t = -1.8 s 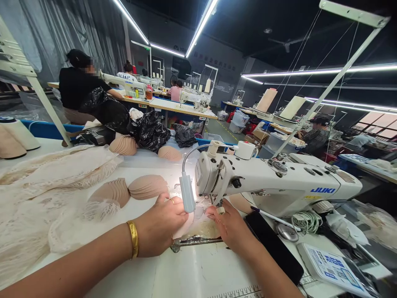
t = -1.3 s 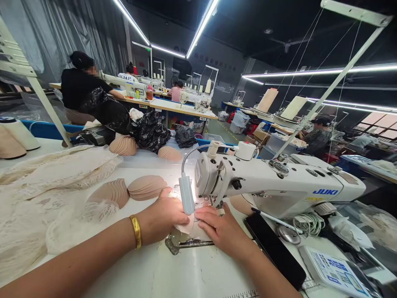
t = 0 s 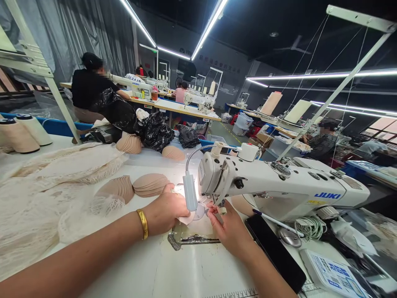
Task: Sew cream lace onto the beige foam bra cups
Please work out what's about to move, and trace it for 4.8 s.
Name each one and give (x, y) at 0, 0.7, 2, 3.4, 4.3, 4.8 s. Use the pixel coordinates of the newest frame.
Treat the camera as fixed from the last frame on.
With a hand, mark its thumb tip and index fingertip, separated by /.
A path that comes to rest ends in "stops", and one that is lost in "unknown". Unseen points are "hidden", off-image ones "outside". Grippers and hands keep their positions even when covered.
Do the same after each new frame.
beige foam bra cup with lace: (189, 214) (187, 213) (183, 197) hidden hidden hidden
cream lace piece: hidden hidden hidden outside (141, 281) (138, 297)
beige foam bra cup: hidden hidden hidden hidden (129, 238) (160, 258)
right hand: (212, 211)/(207, 209) (212, 211)/(207, 209) (204, 220)/(196, 218) (153, 262)/(163, 270) (169, 226)/(169, 236) (154, 276)/(165, 277)

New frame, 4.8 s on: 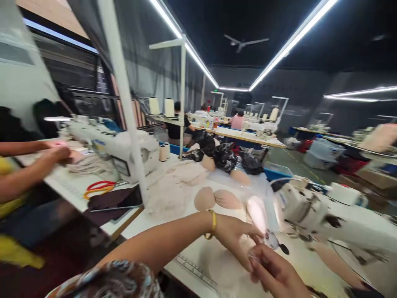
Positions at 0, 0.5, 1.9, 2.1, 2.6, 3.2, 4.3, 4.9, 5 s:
cream lace piece: (233, 265) (253, 251) (251, 246) (251, 246) (257, 239) (255, 238) (254, 231) (238, 247) (235, 248)
beige foam bra cup: (246, 247) (252, 236) (258, 240) (258, 240) (263, 238) (263, 239) (257, 224) (243, 244) (241, 247)
left hand: (242, 266)/(260, 244) (244, 231)/(241, 234) (255, 239)/(253, 247) (256, 240)/(258, 248) (261, 233)/(258, 239) (263, 230)/(257, 236) (252, 222)/(256, 226) (235, 255)/(240, 279) (239, 256)/(247, 274)
right hand: (245, 256)/(248, 266) (264, 250)/(255, 241) (274, 254)/(262, 253) (275, 255)/(262, 253) (276, 245)/(264, 238) (279, 246)/(266, 239) (275, 242)/(267, 239) (263, 249)/(264, 235) (260, 258)/(261, 244)

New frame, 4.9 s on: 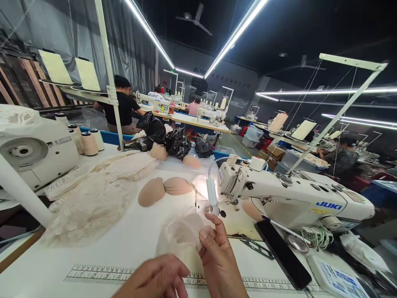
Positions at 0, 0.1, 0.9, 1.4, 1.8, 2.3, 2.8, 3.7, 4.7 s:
cream lace piece: (183, 238) (179, 241) (191, 246) (197, 243) (202, 242) (206, 247) (210, 238) (212, 227) (212, 211)
beige foam bra cup: (188, 233) (185, 237) (201, 251) (205, 248) (209, 247) (208, 222) (211, 217) (213, 215) (212, 206)
left hand: (177, 250)/(184, 268) (179, 251)/(190, 261) (191, 227)/(193, 228) (201, 220)/(206, 220) (210, 222)/(215, 227) (197, 242)/(199, 250) (199, 229)/(201, 237) (198, 220)/(199, 223) (208, 210)/(208, 217)
right hand: (204, 232)/(207, 217) (201, 242)/(205, 225) (214, 242)/(219, 228) (213, 242)/(217, 226) (214, 242)/(216, 224) (218, 221)/(212, 228) (222, 215)/(211, 216) (226, 218)/(212, 215) (230, 210)/(223, 209)

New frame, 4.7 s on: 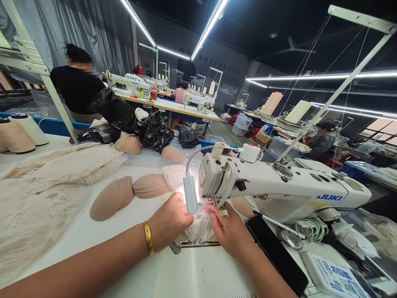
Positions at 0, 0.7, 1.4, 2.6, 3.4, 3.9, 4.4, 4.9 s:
cream lace piece: (194, 217) (186, 208) (180, 193) (181, 194) (180, 192) (178, 188) (174, 180) (156, 201)
beige foam bra cup: (194, 211) (190, 223) (189, 215) (194, 220) (195, 219) (192, 214) (179, 186) hidden
left hand: (189, 216)/(188, 226) (179, 248)/(188, 236) (173, 221)/(180, 220) (177, 219)/(180, 228) (178, 221)/(182, 229) (180, 224)/(181, 233) (174, 189)/(180, 192) (177, 219)/(177, 227)
right hand: (216, 214)/(206, 214) (206, 231)/(195, 228) (213, 221)/(200, 211) (214, 217)/(205, 212) (212, 222)/(202, 220) (210, 227)/(199, 231) (208, 225)/(197, 221) (207, 224)/(197, 222)

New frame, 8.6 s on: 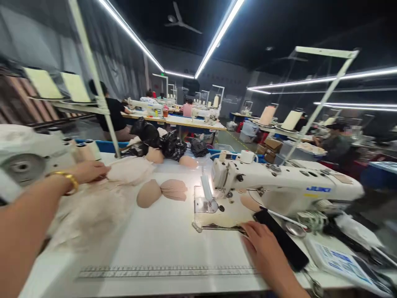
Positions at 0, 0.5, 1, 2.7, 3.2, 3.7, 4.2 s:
black thread snips: (243, 232) (227, 240) (205, 251) (239, 220) stops
bundle of cream lace pieces: hidden (31, 143) outside outside outside hidden hidden
cream lace piece: hidden hidden (186, 242) (194, 251) (181, 245) (185, 245) (195, 257)
beige foam bra cup: hidden hidden hidden hidden (173, 190) (173, 188) (192, 238)

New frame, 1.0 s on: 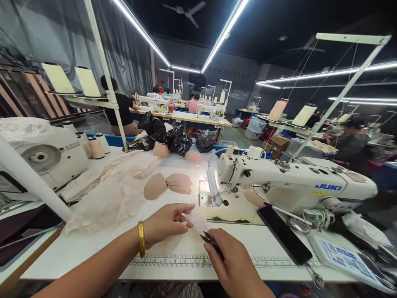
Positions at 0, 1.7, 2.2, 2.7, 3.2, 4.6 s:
black thread snips: (211, 241) (246, 215) stops
cream lace piece: (192, 232) (201, 240) (188, 234) (192, 234) (202, 245) (207, 211)
beige foam bra cup: hidden hidden (180, 182) (180, 181) (198, 227) (209, 203)
right hand: (208, 243)/(205, 238) (214, 223)/(213, 229) (205, 212)/(206, 225) (210, 208)/(208, 219) (206, 228)/(206, 231) (220, 209)/(210, 213)

